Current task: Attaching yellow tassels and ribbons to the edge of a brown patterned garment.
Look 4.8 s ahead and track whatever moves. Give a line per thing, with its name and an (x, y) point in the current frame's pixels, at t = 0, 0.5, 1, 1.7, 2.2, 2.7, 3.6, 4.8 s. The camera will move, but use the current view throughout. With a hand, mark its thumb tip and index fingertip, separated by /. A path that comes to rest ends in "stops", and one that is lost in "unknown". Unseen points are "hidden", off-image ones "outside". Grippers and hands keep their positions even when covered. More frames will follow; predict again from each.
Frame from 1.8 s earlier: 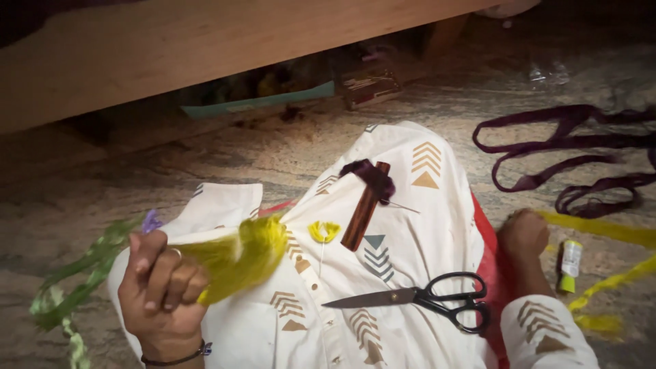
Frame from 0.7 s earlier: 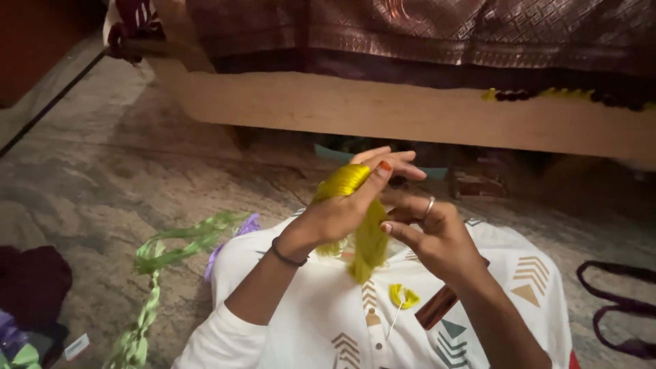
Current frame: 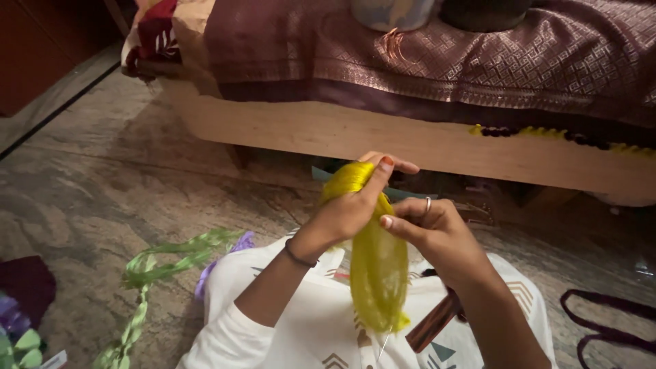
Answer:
yellow silk thread bundle: (369, 220) (363, 207) (353, 209) (336, 213) (330, 216) (325, 215) (360, 223) (357, 199)
left hand: (389, 160)/(409, 171) (372, 152)/(391, 156) (357, 152)/(381, 163) (374, 177)/(389, 192) (363, 192)/(372, 182) (354, 187)/(359, 171) (391, 191)/(395, 187) (378, 149)/(390, 159)
right hand: (385, 224)/(378, 220) (391, 213)/(387, 204) (383, 219)/(375, 217) (431, 361)/(412, 357) (440, 360)/(431, 352) (384, 244)/(375, 246) (392, 248)/(389, 219) (389, 197)/(385, 189)

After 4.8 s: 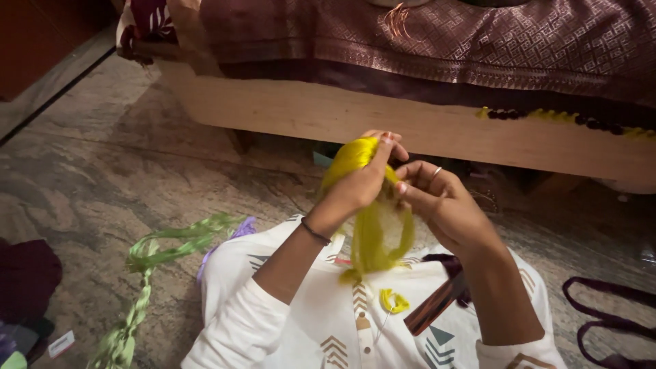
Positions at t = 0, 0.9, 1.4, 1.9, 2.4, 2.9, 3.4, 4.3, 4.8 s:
yellow silk thread bundle: (364, 190) (367, 188) (370, 193) (366, 184) (366, 189) (363, 182) (360, 180) (346, 191) (292, 192)
left hand: (387, 137)/(398, 148) (395, 133)/(406, 150) (386, 132)/(398, 135) (387, 133)/(398, 139) (385, 133)/(399, 144) (375, 131)/(391, 154) (382, 132)/(397, 157) (381, 157)/(384, 160) (300, 143)/(317, 145)
right hand: (398, 187)/(394, 180) (393, 182)/(390, 174) (397, 187)/(394, 182) (386, 185)/(382, 176) (393, 179)/(389, 174) (396, 189)/(389, 189) (409, 201)/(396, 207) (389, 206)/(378, 204) (454, 285)/(448, 290)

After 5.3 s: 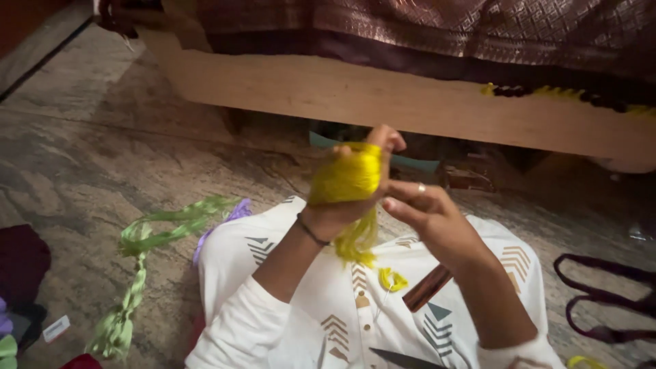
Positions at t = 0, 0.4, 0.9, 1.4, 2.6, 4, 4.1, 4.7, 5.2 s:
yellow silk thread bundle: (351, 182) (329, 175) (351, 179) (372, 146) (361, 147) (347, 154) (357, 159) (314, 169) (307, 173)
left hand: (389, 140)/(392, 139) (350, 126)/(361, 136) (394, 141)/(404, 153) (442, 115)/(455, 125) (409, 92)/(426, 119) (399, 107)/(411, 118) (416, 124)/(421, 129) (335, 117)/(348, 120) (334, 129)/(347, 131)
right hand: (390, 205)/(375, 195) (378, 211)/(366, 219) (405, 228)/(389, 230) (411, 184)/(405, 178) (419, 170)/(408, 162) (449, 254)/(450, 249) (436, 206)/(431, 192) (407, 238)/(401, 241) (494, 284)/(485, 286)

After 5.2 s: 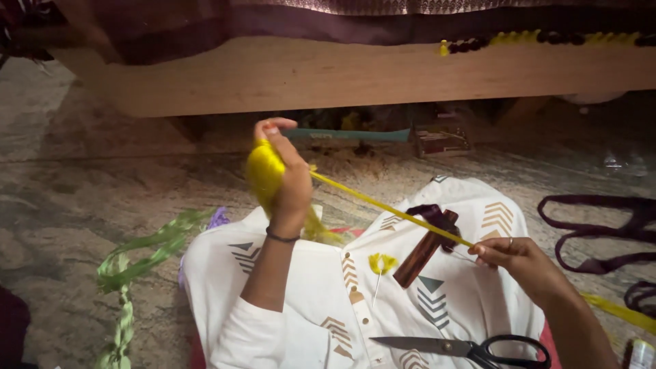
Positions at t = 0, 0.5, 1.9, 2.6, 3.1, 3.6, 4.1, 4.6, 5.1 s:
yellow silk thread bundle: (266, 176) (333, 189) (306, 259) (345, 259) (243, 310) (296, 301) (315, 286) (298, 287) (299, 287)
looped yellow thread strand: hidden hidden (559, 178) (502, 275) stops
left hand: (275, 128)/(292, 126) (354, 139)/(363, 138) (228, 244)/(232, 233) (286, 199)/(316, 189) (122, 310)/(133, 296) (165, 325)/(163, 320) (292, 266)/(331, 276) (301, 282)/(322, 288) (294, 280)/(322, 286)
right hand: (480, 251)/(473, 254) (379, 198)/(363, 184) (542, 216)/(549, 214) (334, 270)/(331, 225) (307, 299)/(317, 309) (345, 276)/(353, 285) (371, 315)/(370, 313) (328, 283)/(319, 271) (334, 280)/(318, 277)

